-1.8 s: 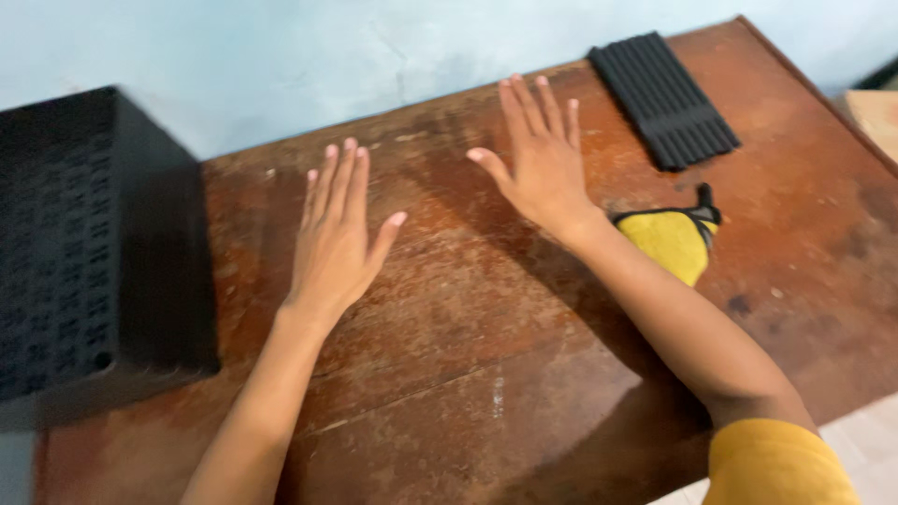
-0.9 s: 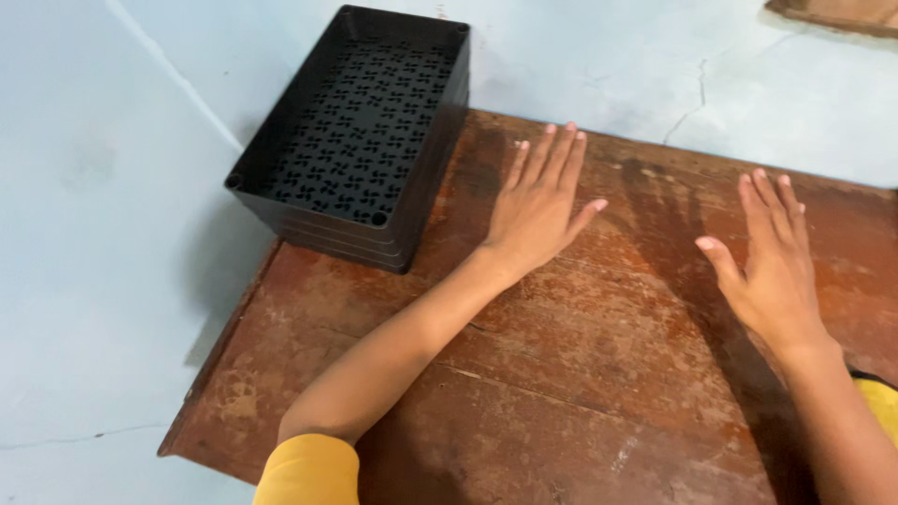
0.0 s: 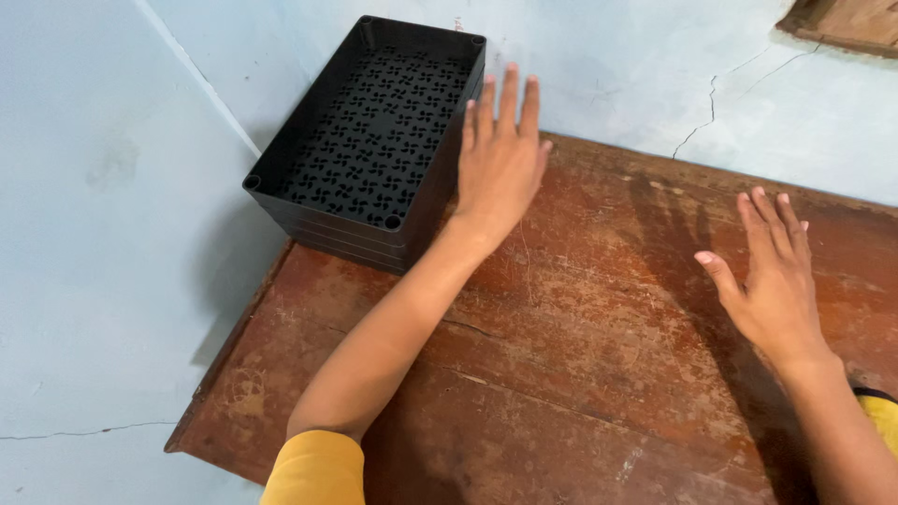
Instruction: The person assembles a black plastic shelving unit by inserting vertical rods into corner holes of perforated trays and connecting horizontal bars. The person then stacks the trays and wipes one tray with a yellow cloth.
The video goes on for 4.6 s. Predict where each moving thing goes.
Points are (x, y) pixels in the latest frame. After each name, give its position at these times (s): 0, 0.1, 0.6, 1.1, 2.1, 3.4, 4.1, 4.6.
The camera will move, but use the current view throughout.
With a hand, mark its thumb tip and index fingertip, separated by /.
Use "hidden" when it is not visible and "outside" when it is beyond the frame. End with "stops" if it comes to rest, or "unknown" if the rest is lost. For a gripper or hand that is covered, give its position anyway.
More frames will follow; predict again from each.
black perforated plastic tray: (376, 128) (376, 128) (375, 124) (376, 123) (693, 185) (687, 237) (663, 266) (663, 268)
left hand: (548, 142)/(532, 77) (512, 133)/(506, 72) (453, 126)/(446, 108) (449, 131)/(447, 108) (645, 239)/(680, 220) (632, 205)/(608, 172) (617, 219)/(604, 188) (635, 218)/(618, 186)
right hand: (699, 256)/(747, 196) (697, 257)/(743, 198) (697, 258)/(743, 198) (697, 257)/(740, 201) outside (787, 271)/(805, 239) (749, 263)/(748, 280) (760, 276)/(772, 266)

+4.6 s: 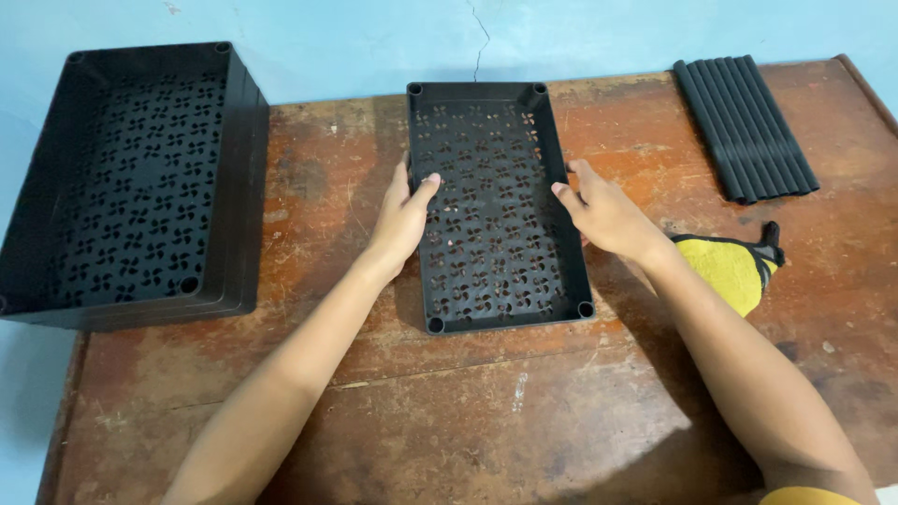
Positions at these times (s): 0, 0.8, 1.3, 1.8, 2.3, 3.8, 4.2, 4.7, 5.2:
black perforated plastic tray: (492, 208) (491, 173) (491, 202) (477, 218) (461, 205) (490, 202) stops
yellow cloth with black trim: (727, 269) (727, 269) (727, 269) (727, 269) (707, 254) (578, 92) (592, 97) (554, 102) (571, 100)
left hand: (436, 174)/(416, 147) (379, 195)/(434, 148) (432, 179)/(418, 162) (408, 202)/(398, 157) (403, 167)/(409, 120) (504, 119)/(493, 110) (522, 118)/(485, 115) (506, 127)/(492, 116) (511, 125)/(488, 116)
right hand: (557, 187)/(569, 174) (567, 176)/(561, 175) (556, 185)/(557, 169) (620, 263)/(670, 210) (712, 254)/(717, 238) (555, 127)/(539, 81) (576, 128)/(576, 91) (522, 143)/(530, 109) (538, 144)/(537, 91)

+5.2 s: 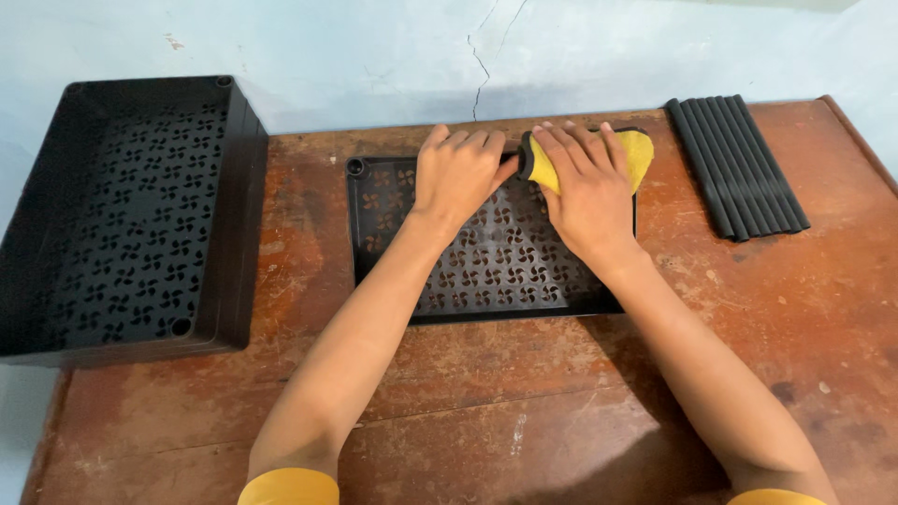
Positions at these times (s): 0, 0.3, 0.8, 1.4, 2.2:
black perforated plastic tray: (492, 236) (490, 236) (480, 215) (484, 226) (470, 214)
yellow cloth with black trim: (585, 156) (599, 155) (631, 128) (637, 122) (602, 135)
left hand: (513, 161)/(489, 152) (522, 158)/(483, 155) (506, 137)/(458, 144) (520, 145)/(472, 147) (493, 132)/(447, 140)
right hand: (540, 183)/(541, 133) (570, 173)/(576, 142) (641, 131)/(635, 133) (618, 129)/(604, 118) (585, 169)/(620, 103)

